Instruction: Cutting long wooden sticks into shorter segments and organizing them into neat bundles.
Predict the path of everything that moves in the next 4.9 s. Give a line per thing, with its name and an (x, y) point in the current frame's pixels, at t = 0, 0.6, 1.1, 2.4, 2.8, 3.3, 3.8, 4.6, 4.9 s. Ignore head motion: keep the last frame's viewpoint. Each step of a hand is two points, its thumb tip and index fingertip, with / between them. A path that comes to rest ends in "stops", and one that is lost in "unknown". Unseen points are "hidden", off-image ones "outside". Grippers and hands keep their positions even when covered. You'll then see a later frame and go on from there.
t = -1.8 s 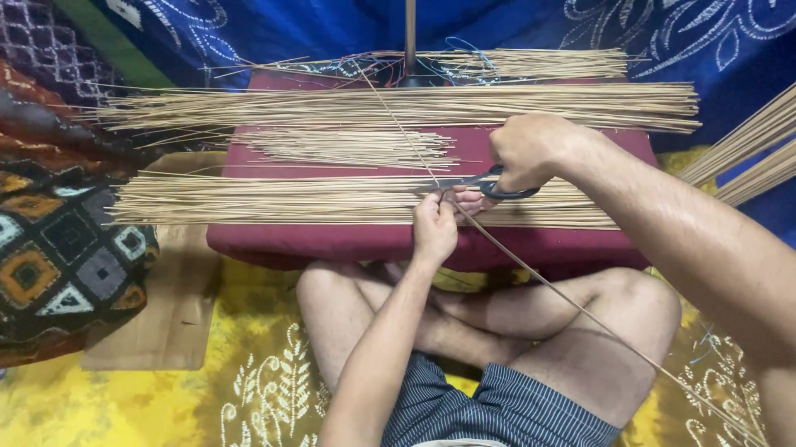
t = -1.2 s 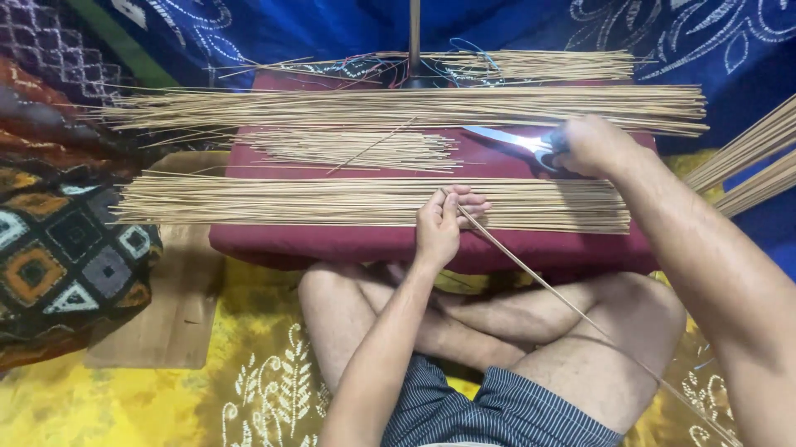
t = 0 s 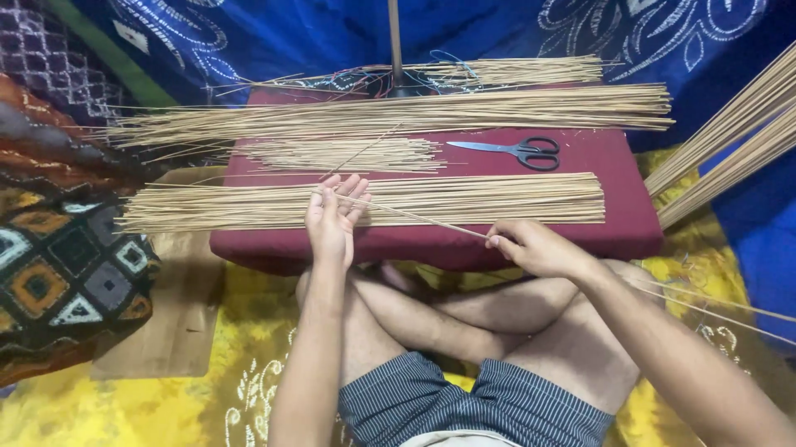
pair of long wooden sticks: (572, 263) (564, 236) (544, 227) (420, 197) (376, 217) (375, 227) (372, 207) (364, 201) hidden
left hand: (325, 188)/(335, 179) (444, 235)/(453, 224) (420, 229)/(420, 230) (401, 196)/(408, 193) (447, 213)/(452, 213) (426, 218)/(431, 218) (448, 203)/(448, 205) (444, 203)/(439, 198) (360, 170)/(360, 164)
right hand: (496, 241)/(498, 254) (475, 233)/(464, 228) (502, 233)/(499, 232) (523, 205)/(522, 203) (496, 217)/(496, 217) (593, 213)/(587, 204) (611, 200)/(611, 189) (613, 200)/(614, 190) (569, 190)/(568, 181)

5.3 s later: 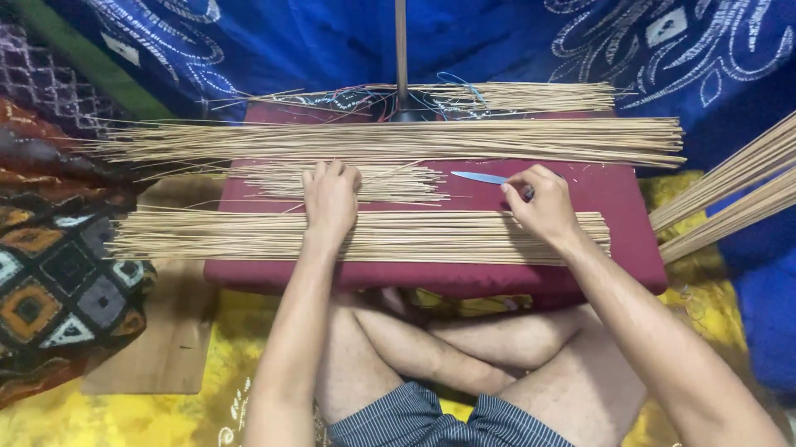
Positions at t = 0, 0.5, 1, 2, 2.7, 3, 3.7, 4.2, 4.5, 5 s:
pair of long wooden sticks: hidden hidden hidden (422, 194) (397, 252) (367, 254) (357, 246) (355, 247) (354, 245) (365, 246)
left hand: (350, 189)/(356, 186) (356, 190)/(365, 180) (355, 186)/(370, 188) (468, 216)/(479, 196) (418, 245)/(423, 239) (464, 260)/(472, 252) (452, 249)/(452, 243) (451, 246)/(448, 241) (452, 246)/(448, 242) (465, 246)/(462, 241)
right hand: (509, 190)/(509, 185) (467, 159)/(469, 154) (464, 154)/(468, 153) (506, 201)/(506, 200) (579, 254)/(577, 247) (542, 262)/(539, 255) (609, 248)/(607, 241) (609, 250)/(607, 241) (605, 246)/(603, 240) (626, 249)/(628, 236)

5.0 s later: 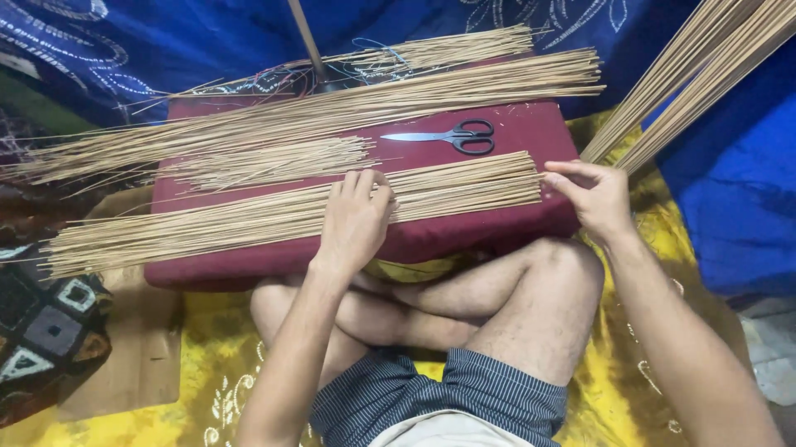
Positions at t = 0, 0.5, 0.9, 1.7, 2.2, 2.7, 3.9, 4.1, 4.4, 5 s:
pair of long wooden sticks: (296, 223) (312, 229) (310, 234) (315, 239) (315, 239) (308, 244) (386, 230) (397, 229) (420, 228) (504, 240)
left hand: (393, 207)/(387, 202) (400, 218)/(399, 221) (401, 215)/(397, 221) (406, 221)/(399, 230) (408, 221)/(402, 233) (405, 226)/(401, 241) (370, 235)/(376, 236) (392, 232)/(397, 232) (395, 234)/(398, 233) (401, 233)/(407, 231)
right hand: (545, 183)/(544, 170) (551, 199)/(564, 178) (552, 197)/(562, 181) (548, 202)/(563, 181) (554, 202)/(563, 185) (562, 205)/(566, 191) (499, 233)/(498, 230) (458, 236)/(457, 232) (460, 234)/(456, 233) (444, 238)/(437, 235)

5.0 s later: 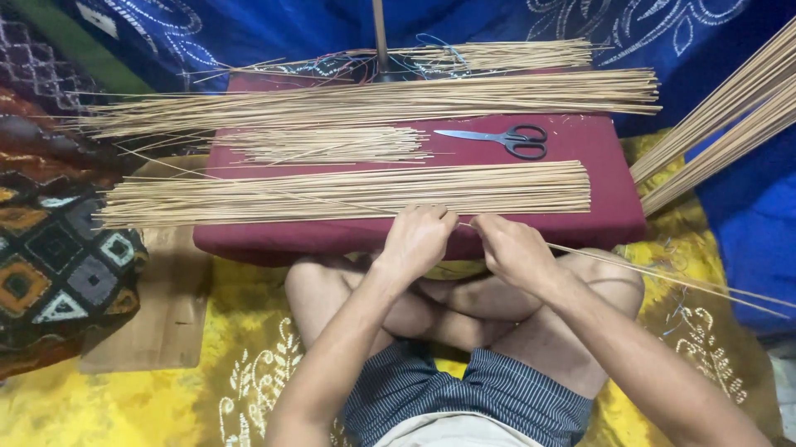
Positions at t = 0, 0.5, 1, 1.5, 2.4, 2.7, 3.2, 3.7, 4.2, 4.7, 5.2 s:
black-handled scissors: (500, 138) (500, 138) (500, 138) (500, 138) (500, 138) (500, 138) (493, 137) (454, 166) (441, 175) stops
pair of long wooden sticks: (547, 246) (561, 259) (575, 263) (592, 288) (549, 283) (531, 275) (532, 279) (537, 291) (536, 296) stops
short thin wooden stick piece: hidden hidden hidden hidden (329, 118) (320, 127) (337, 123) (342, 114) (345, 108) (350, 112) (354, 103)
left hand: (442, 226)/(448, 225) (425, 220)/(435, 222) (410, 223)/(422, 217) (442, 218)/(440, 206) (417, 176)/(425, 167) (413, 179)/(421, 171) (424, 185)/(437, 178) (427, 184)/(439, 173) (428, 185)/(435, 182) stops
right hand: (486, 236)/(478, 233) (488, 243)/(481, 235) (511, 244)/(503, 242) (491, 231)/(481, 231) (489, 240)/(478, 244) (516, 163)/(515, 158) (515, 157)/(523, 139) (476, 190)/(499, 172) (468, 187)/(482, 172) stops

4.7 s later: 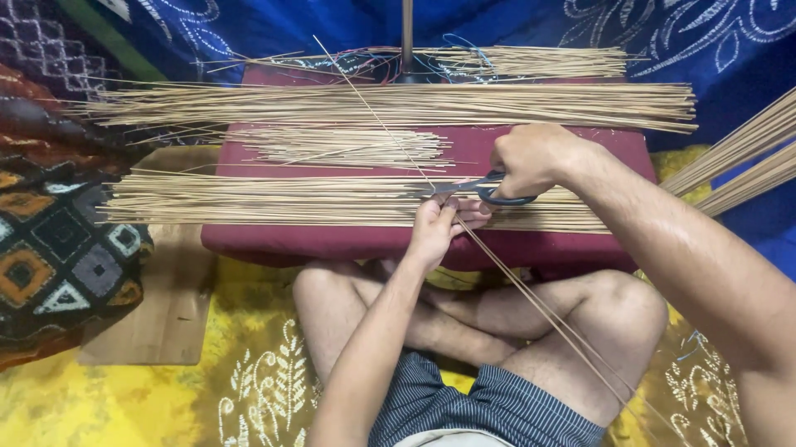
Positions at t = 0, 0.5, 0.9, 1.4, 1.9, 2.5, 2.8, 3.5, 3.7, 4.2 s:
black-handled scissors: (470, 187) (475, 186) (505, 152) (534, 146) stops
pair of long wooden sticks: (557, 323) (555, 322) (552, 320) (559, 325) (567, 317) (596, 260) (560, 248) (463, 229) (437, 225) (375, 222)
short thin wooden stick piece: (374, 114) (379, 105) (360, 128) stops
left hand: (452, 198)/(459, 193) (451, 198)/(460, 190) (449, 198)/(463, 183) (447, 196)/(460, 181) (426, 190)/(438, 174) (406, 227)/(407, 240) (474, 240)/(478, 230) (455, 237)/(458, 231) (450, 227)/(451, 226) (460, 226)/(462, 217)
right hand: (501, 196)/(514, 182) (501, 199)/(513, 181) (519, 175)/(535, 163) (565, 152)/(565, 138) (500, 256)/(488, 257) (523, 239)/(519, 242) (492, 244)/(484, 241) (521, 237)/(525, 238) (522, 235)/(526, 235) (521, 233)/(522, 227)

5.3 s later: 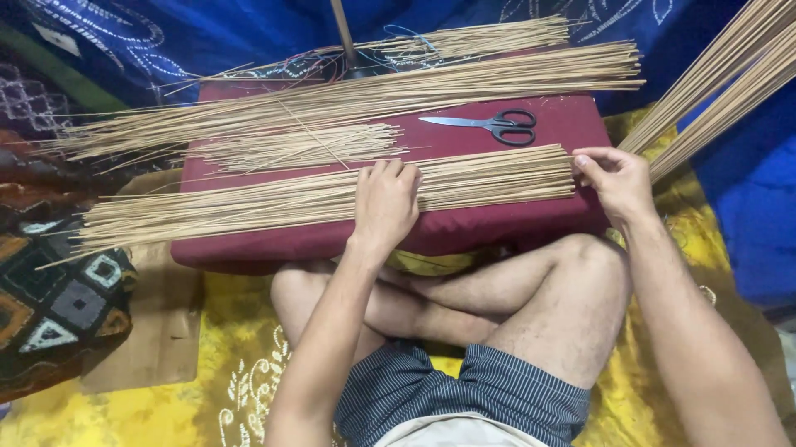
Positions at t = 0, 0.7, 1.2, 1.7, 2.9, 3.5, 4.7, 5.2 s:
short thin wooden stick piece: (313, 135) (313, 135) (313, 135) (313, 135) (300, 154) stops
left hand: (416, 180)/(416, 180) (419, 175)/(413, 169) (417, 177)/(411, 176) (380, 188)/(381, 172) (302, 183)/(301, 184) stops
right hand: (577, 161)/(577, 151) (571, 155)/(576, 147) (572, 159)/(572, 151) (574, 144)/(579, 141) (347, 166)/(351, 165) (371, 139)/(369, 133) (378, 105)/(374, 101) (411, 141)/(403, 137)

